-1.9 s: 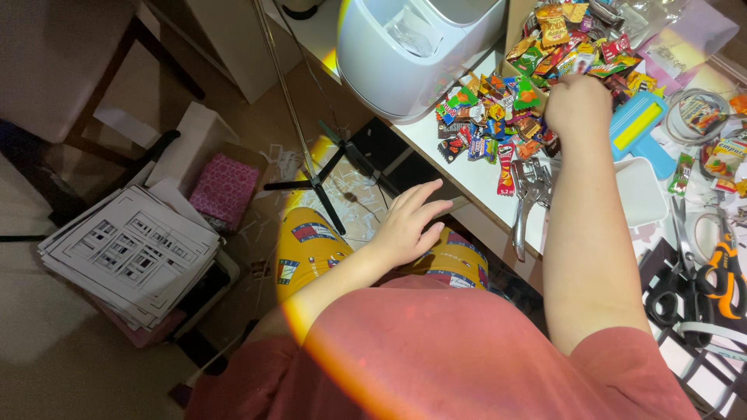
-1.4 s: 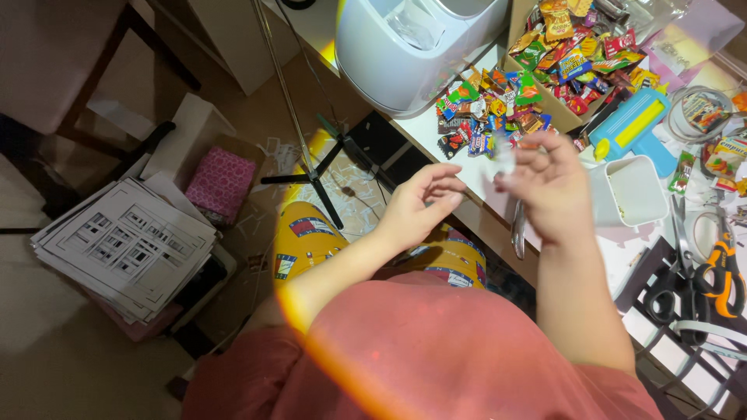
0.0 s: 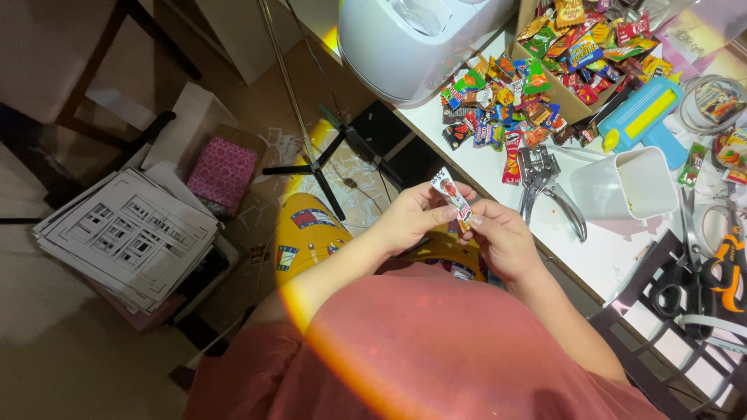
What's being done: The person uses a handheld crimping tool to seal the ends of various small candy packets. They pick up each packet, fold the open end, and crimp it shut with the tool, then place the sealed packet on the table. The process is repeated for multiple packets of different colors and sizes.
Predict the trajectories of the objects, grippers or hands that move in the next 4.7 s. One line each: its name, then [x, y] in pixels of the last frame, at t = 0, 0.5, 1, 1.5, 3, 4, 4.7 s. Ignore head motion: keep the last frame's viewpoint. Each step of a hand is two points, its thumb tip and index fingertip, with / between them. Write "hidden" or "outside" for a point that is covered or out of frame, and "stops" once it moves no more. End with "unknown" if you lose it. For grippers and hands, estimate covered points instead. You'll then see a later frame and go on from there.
white mini snack packet with gold end: [452, 196] [436, 175] [433, 172] [425, 161] [444, 168] [448, 177] [445, 177]
metal crimping pliers: [543, 187] [543, 187] [541, 183] [540, 195] [456, 232] [463, 230] [464, 231]
left hand: [459, 213]/[471, 192] [445, 187]/[451, 169] [442, 183]/[446, 165] [434, 171]/[437, 150] [439, 171]/[468, 174] [447, 176]/[460, 191] [445, 178]/[460, 191]
right hand: [471, 219]/[467, 227] [511, 214]/[543, 191] [507, 229]/[556, 185] [600, 269]/[530, 178] [527, 274]/[436, 227] [535, 260]/[436, 241] [525, 264]/[438, 243]

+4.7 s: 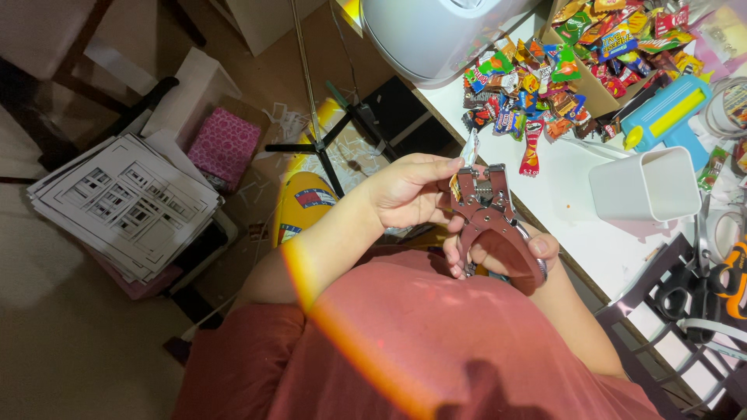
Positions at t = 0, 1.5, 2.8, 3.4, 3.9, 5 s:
white mini snack packet with gold end: [465, 161] [447, 146] [438, 152] [445, 161] [443, 163] [451, 192]
metal crimping pliers: [488, 216] hidden [577, 172] [569, 173] stops
left hand: [464, 162]/[478, 177] [445, 143]/[469, 150] [450, 162]/[442, 137] [457, 174]/[451, 148] [454, 176]/[448, 148] [466, 203]/[461, 186]
right hand: [540, 256]/[450, 229] [561, 269]/[451, 222] [531, 200]/[578, 182] [661, 188]/[631, 182] [633, 200]/[632, 186] [509, 193]/[517, 187]

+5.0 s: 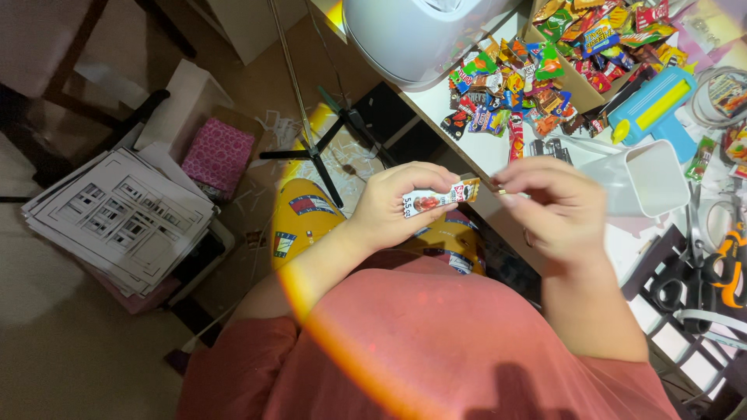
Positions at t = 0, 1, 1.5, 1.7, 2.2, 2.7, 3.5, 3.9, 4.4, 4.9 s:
white mini snack packet with gold end: [440, 197] [429, 210] [443, 169] [433, 166] [434, 175] [425, 183] [422, 181] [425, 184] [424, 174] [422, 172]
tiny metal eyelet: [501, 190] [457, 194] hidden hidden hidden hidden hidden hidden hidden hidden
left hand: [455, 207]/[449, 191] [449, 214]/[445, 203] [446, 195]/[433, 146] [443, 175]/[440, 167] [449, 179]/[449, 168] [450, 188]/[445, 175] [448, 187]/[444, 172] [451, 191]/[449, 180] [445, 182]/[446, 183] [441, 177]/[443, 197]
right hand: [498, 195]/[506, 188] [458, 202]/[459, 191] [470, 179]/[473, 171] [460, 184]/[461, 174] [465, 192]/[470, 191] [452, 203]/[457, 201] [458, 192]/[456, 193] [460, 199]/[458, 200] [451, 194]/[454, 196] [443, 196]/[447, 200]

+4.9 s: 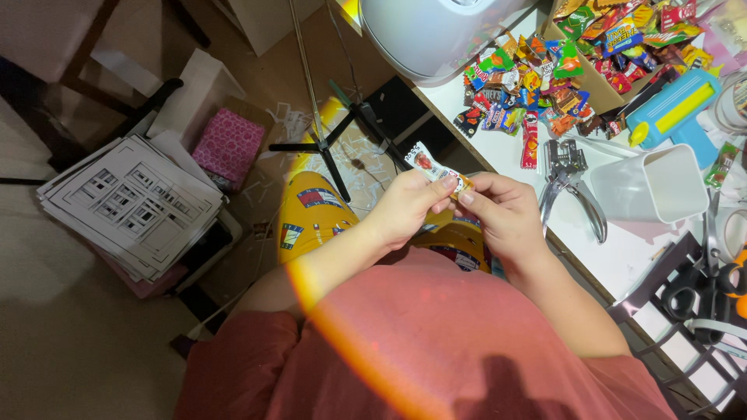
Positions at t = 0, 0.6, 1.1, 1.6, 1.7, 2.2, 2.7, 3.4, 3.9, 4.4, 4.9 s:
white mini snack packet with gold end: [437, 170] [435, 172] [430, 154] [427, 149] [427, 146] [409, 138] [413, 142] [412, 139] [428, 116] [440, 131] [435, 132]
metal crimping pliers: [567, 178] [567, 178] [565, 182] [579, 178] [566, 181] [457, 208] [454, 204] [456, 202] [455, 188] [460, 196] [454, 195]
left hand: [455, 176]/[456, 197] [454, 181]/[451, 192] [448, 163]/[450, 173] [446, 154]/[452, 164] [450, 152]/[446, 173] [430, 141]/[429, 163] [432, 154]/[433, 162] [433, 148]/[432, 166] [480, 214]/[471, 177] [484, 226]/[479, 193] [480, 218]/[469, 191]
right hand: [457, 195]/[460, 199] [469, 195]/[467, 193] [520, 220]/[579, 172] [592, 229]/[575, 171] [591, 211]/[553, 189] [494, 253]/[441, 193] [495, 247]/[449, 177] [500, 242]/[459, 186] [461, 229]/[461, 185] [457, 248]/[443, 224] [442, 243]/[433, 220]

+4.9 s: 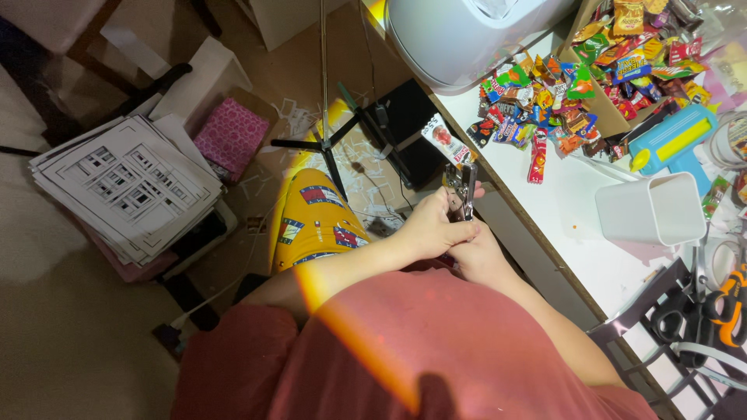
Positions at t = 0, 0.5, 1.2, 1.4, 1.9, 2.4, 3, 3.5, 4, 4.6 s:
white mini snack packet with gold end: [447, 141] [443, 150] [432, 148] [423, 136] [424, 139] [422, 136] [416, 135] stops
left hand: [486, 228]/[477, 202] [466, 206]/[444, 165] [449, 170]/[444, 133] [440, 152]/[433, 121] [438, 147]/[431, 126] [427, 138]/[427, 132] [422, 135]/[421, 128] [418, 147]/[417, 135] [404, 129]/[422, 132] [415, 138]/[423, 124]
right hand: [442, 251]/[435, 227] [445, 255]/[435, 240] [486, 271]/[428, 231] [497, 273]/[428, 232] [498, 272]/[437, 224] [497, 268]/[435, 222] stops

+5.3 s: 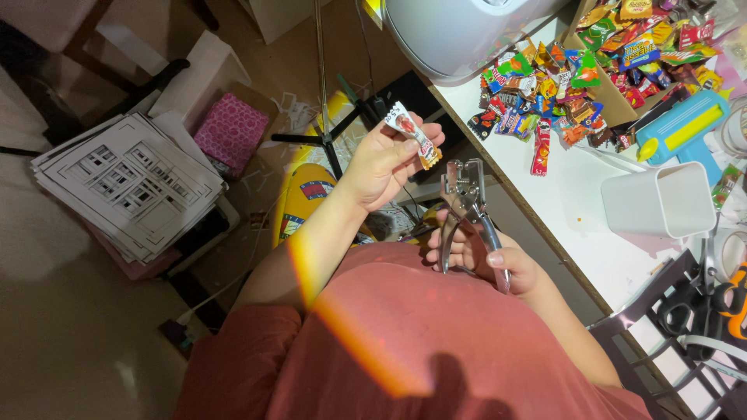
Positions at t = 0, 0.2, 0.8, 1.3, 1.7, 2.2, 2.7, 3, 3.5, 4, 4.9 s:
white mini snack packet with gold end: [413, 135] [419, 137] [410, 140] [419, 141] [438, 149] [460, 182] [466, 188] [462, 188] [476, 201] [563, 123] [557, 130]
metal crimping pliers: [467, 207] [456, 213] [504, 199] [569, 196] stops
left hand: [418, 143]/[421, 120] [422, 145]/[428, 122] [418, 148]/[409, 128] [413, 142]/[427, 123] [429, 149]/[436, 123] [455, 174]/[465, 157] [449, 177]/[457, 184] [446, 178]/[447, 194] [451, 190]/[444, 207] [445, 202]/[440, 208] [434, 208]/[432, 211]
right hand: [493, 266]/[439, 217] [487, 273]/[433, 222] [497, 248]/[486, 194] [550, 227]/[590, 198] [544, 219]/[588, 190] [463, 196]/[468, 175] [467, 193]/[471, 179] [466, 195]/[469, 177] [487, 206]/[484, 182] [589, 127]/[597, 112] [667, 80]/[678, 102]

